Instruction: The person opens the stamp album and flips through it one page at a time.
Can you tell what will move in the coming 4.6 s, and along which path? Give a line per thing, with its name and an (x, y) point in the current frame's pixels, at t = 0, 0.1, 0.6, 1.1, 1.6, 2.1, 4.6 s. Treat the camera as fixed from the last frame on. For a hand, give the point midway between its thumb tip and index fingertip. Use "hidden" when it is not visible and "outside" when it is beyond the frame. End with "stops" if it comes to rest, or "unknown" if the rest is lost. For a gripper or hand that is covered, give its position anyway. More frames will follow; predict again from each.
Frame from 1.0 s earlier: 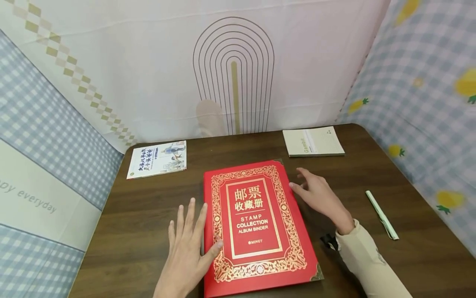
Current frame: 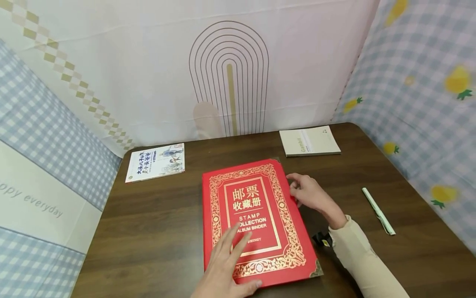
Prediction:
red stamp album: (254, 219) (254, 219) (253, 217) (251, 214) (248, 212) (241, 207) (212, 227)
left hand: (260, 252) (265, 256) (271, 262) (267, 264) (265, 262) (252, 260) (185, 273)
right hand: (289, 183) (289, 183) (288, 180) (287, 176) (282, 169) (277, 164) (268, 187)

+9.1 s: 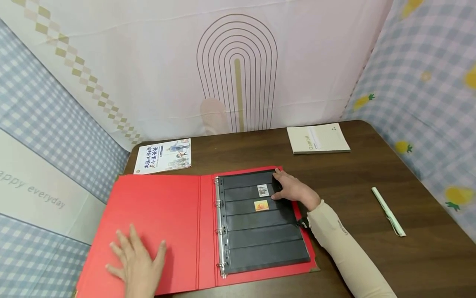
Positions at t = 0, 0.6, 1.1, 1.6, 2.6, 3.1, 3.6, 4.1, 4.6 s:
left hand: (150, 234) (187, 224) (192, 234) (194, 235) unknown
right hand: (274, 184) (274, 184) (275, 185) (276, 185) (278, 185) (278, 184) (278, 183) (283, 181) (292, 183)

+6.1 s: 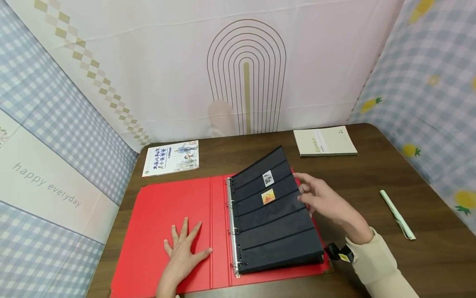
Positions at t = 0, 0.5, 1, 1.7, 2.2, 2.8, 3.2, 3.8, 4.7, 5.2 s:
black album page with white and orange stamps: (270, 212) (265, 209) (259, 206) (249, 205) (243, 204) (236, 205) (233, 206) (228, 210) (208, 214) (200, 216)
right hand: (296, 185) (285, 179) (274, 172) (255, 171) (245, 171) (236, 173) (231, 172) (222, 174) (241, 181) (252, 180)

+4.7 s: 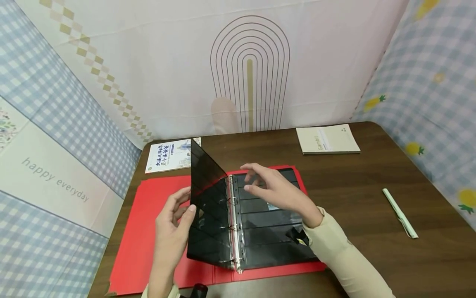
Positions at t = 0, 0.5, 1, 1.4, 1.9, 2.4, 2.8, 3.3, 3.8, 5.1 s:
black album page with white and orange stamps: (210, 210) (203, 212) (199, 216) (195, 220) (193, 224) (195, 226) stops
left hand: (196, 196) (174, 202) (168, 212) (160, 218) (156, 226) (157, 230) (162, 232) (166, 233) (169, 231) (218, 230)
right hand: (243, 178) (254, 178) (264, 175) (271, 172) (276, 172) (280, 173) (282, 176) (285, 180) (286, 183) (285, 186)

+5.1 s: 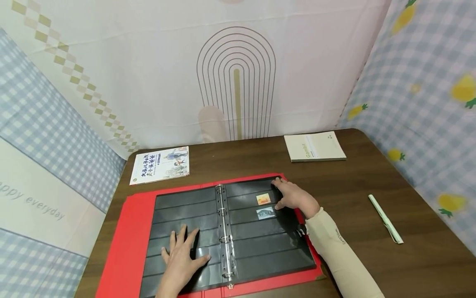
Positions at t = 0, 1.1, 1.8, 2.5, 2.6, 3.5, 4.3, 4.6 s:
black album page with orange and blue stamps: (266, 227) (266, 226) (267, 227) (267, 224) (268, 222) (266, 219) (257, 212) (252, 211)
right hand: (275, 194) (275, 190) (283, 193) (286, 185) (285, 183) (286, 175) (268, 162) (260, 158)

